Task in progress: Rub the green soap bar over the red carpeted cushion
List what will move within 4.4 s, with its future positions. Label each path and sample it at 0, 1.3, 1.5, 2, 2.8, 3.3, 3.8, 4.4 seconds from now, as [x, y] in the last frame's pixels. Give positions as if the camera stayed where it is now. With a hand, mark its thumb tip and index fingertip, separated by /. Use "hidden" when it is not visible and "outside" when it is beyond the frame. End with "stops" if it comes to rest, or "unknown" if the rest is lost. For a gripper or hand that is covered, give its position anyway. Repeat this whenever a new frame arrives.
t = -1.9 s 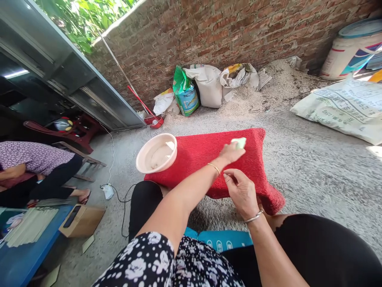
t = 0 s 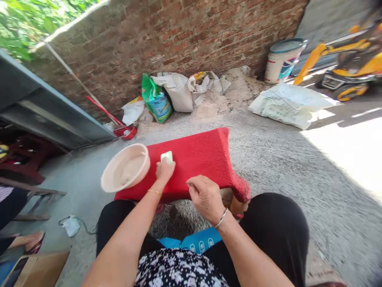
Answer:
pale green scrub brush: [167, 159] [214, 159] [178, 158] [218, 164] [159, 180] [155, 176] [172, 180] [193, 184]
left hand: [174, 161]/[167, 157] [218, 166]/[211, 155] [184, 164]/[177, 156] [220, 175]/[216, 161] [165, 189]/[159, 180] [161, 181]/[155, 174] unknown
right hand: [191, 184]/[186, 186] [191, 184]/[187, 182] [193, 183]/[189, 185] [189, 188]/[185, 191] [186, 190]/[182, 193] [183, 194]/[180, 198] [176, 207]/[172, 210] [178, 206]/[176, 211]

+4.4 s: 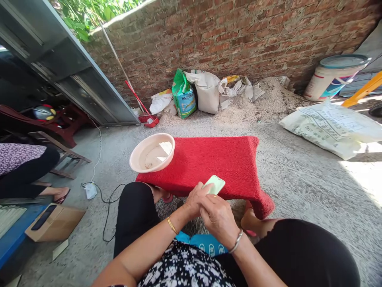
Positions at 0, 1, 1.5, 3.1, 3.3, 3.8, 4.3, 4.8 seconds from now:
pale green scrub brush: [214, 186] [219, 196] [201, 203] [214, 175] [212, 180] [211, 185] [216, 179] [230, 188]
left hand: [210, 194]/[208, 182] [214, 215]/[214, 208] [201, 217]/[205, 204] [189, 194]/[192, 192] [179, 184]/[182, 175] [183, 183]/[185, 171] stops
right hand: [204, 204]/[200, 208] [207, 202]/[204, 205] [201, 213]/[202, 217] [203, 180]/[218, 167] [203, 183]/[217, 170] [206, 194]/[212, 173] [204, 185]/[218, 176] [219, 192]/[232, 182]

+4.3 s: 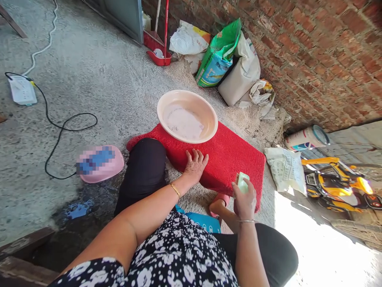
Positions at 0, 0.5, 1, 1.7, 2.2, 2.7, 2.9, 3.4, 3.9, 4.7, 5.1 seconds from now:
pale green scrub brush: [243, 183] [245, 192] [251, 199] [251, 197] [248, 199] [235, 198] [245, 202] [240, 185] [226, 179] [225, 177] [241, 183]
right hand: [231, 182]/[241, 179] [234, 191]/[245, 187] [243, 199]/[248, 193] [244, 197]/[251, 196] [239, 200]/[246, 198] [228, 200]/[236, 197] [237, 202]/[247, 203] [234, 188]/[239, 186] [223, 184]/[227, 180] [220, 182]/[224, 178] [234, 185]/[240, 184]

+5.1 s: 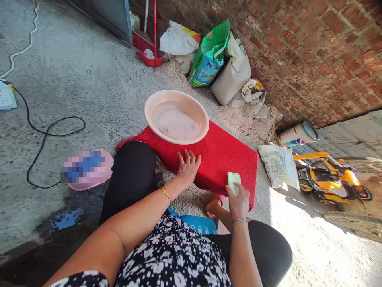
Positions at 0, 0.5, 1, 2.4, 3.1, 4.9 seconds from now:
pale green scrub brush: [234, 183] [230, 181] [231, 185] [225, 178] [220, 171] [224, 174]
right hand: [228, 185]/[233, 183] [224, 184]/[229, 181] [233, 187]/[233, 183] [219, 181]/[225, 176] [213, 176]/[218, 169] [221, 255]/[221, 259]

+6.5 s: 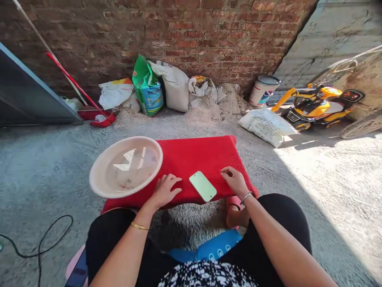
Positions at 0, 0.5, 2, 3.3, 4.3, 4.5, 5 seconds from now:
left hand: [179, 189]/[181, 180] [177, 180]/[178, 179] [176, 178]/[177, 179] [177, 178]/[177, 179] [192, 180]/[192, 177] [196, 183]/[197, 176] [198, 184]/[198, 178]
right hand: [221, 172]/[221, 173] [212, 177]/[212, 177] [211, 177]/[212, 173] [202, 188]/[205, 181] [203, 189]/[202, 183] [203, 190]/[202, 184] [196, 192]/[199, 184]

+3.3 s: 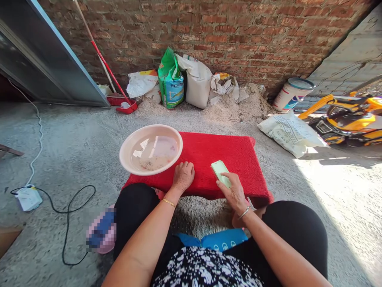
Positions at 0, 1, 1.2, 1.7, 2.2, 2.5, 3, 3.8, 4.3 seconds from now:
pale green scrub brush: [221, 174] [219, 176] [218, 177] [214, 177] [211, 177] [214, 176] [212, 177] stops
left hand: [193, 168]/[192, 170] [207, 172]/[208, 169] [212, 176]/[213, 169] [215, 176]/[213, 172] [214, 176]/[213, 171] [213, 176]/[213, 173] [214, 175]/[212, 173] [210, 170]/[215, 171] [209, 170]/[213, 173]
right hand: [218, 181]/[220, 175] [219, 182]/[218, 176] [219, 183]/[218, 177] [212, 184]/[214, 177] [214, 182]/[213, 178] [213, 182]/[213, 177] [214, 182]/[212, 178] [214, 182]/[211, 177] [208, 191]/[210, 182]

